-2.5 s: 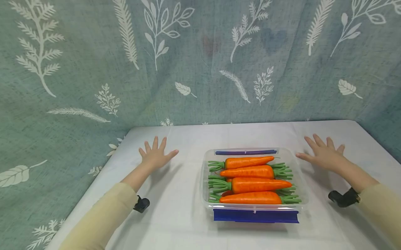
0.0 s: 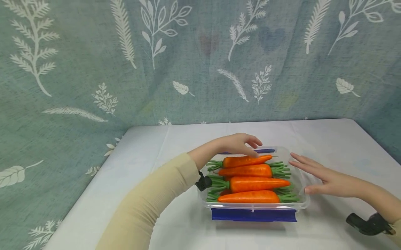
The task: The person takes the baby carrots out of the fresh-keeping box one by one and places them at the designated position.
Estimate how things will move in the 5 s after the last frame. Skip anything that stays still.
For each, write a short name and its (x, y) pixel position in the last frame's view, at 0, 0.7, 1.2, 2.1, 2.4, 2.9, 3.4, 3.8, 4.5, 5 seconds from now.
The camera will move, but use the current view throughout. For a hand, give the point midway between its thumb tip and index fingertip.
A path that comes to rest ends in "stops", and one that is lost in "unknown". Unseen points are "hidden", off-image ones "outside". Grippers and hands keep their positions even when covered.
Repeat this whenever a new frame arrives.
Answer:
orange carrot with green top: (240, 162) (240, 163) (240, 163) (240, 159) (241, 157) (241, 145) (217, 129) (190, 127) (152, 141) (134, 155)
left hand: (252, 151) (254, 160) (251, 159) (251, 155) (252, 150) (247, 131) (217, 109) (187, 107) (150, 123) (134, 138)

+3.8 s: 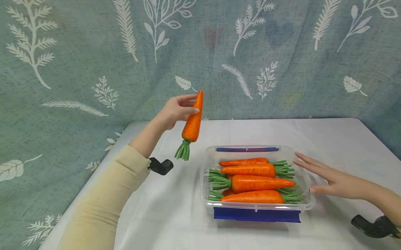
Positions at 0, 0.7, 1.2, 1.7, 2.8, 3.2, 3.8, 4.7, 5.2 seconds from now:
orange carrot with green top: (193, 124) (153, 138) (135, 152) (127, 164) stops
left hand: (191, 103) (152, 119) (135, 134) (128, 147) (126, 153) (124, 153) (130, 132) (210, 115) (248, 140)

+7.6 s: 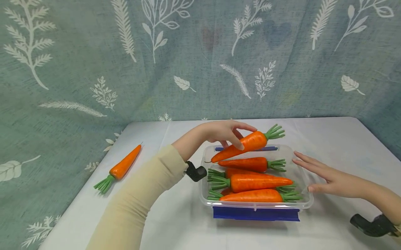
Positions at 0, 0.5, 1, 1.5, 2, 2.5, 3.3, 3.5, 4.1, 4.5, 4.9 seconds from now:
orange carrot with green top: (246, 144) (203, 134) (170, 138) (152, 146) (147, 152) (146, 155) stops
left hand: (242, 140) (198, 126) (165, 130) (148, 139) (142, 144) (139, 149) (138, 150) (137, 149) (135, 149) (133, 147) (140, 135)

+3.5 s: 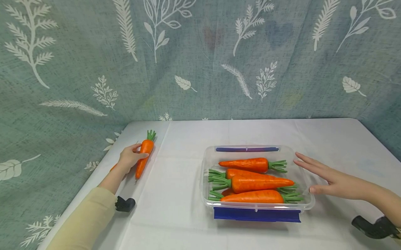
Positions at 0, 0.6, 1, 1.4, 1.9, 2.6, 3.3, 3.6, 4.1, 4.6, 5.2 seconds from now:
left hand: (137, 149) (135, 149) (134, 146) (140, 135) (165, 128) (219, 131) (255, 149) (255, 167) (253, 178) stops

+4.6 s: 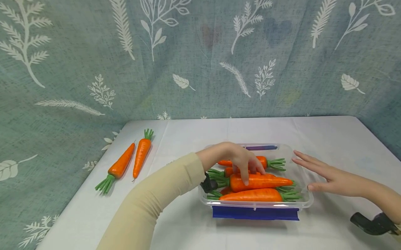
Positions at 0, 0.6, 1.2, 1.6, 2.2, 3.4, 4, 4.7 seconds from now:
orange carrot with green top: (252, 182) (253, 181) (258, 166) (251, 144) (204, 126) (157, 156) (153, 159) (151, 165)
left hand: (250, 180) (250, 179) (254, 164) (247, 139) (199, 120) (152, 150) (147, 154) (145, 158)

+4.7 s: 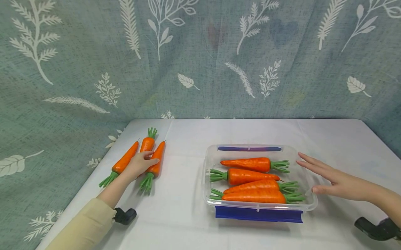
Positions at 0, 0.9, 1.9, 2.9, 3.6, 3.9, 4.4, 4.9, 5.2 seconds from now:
left hand: (149, 156) (148, 154) (188, 141) (260, 171) (267, 191) (265, 192) (268, 194) (268, 193) (267, 184)

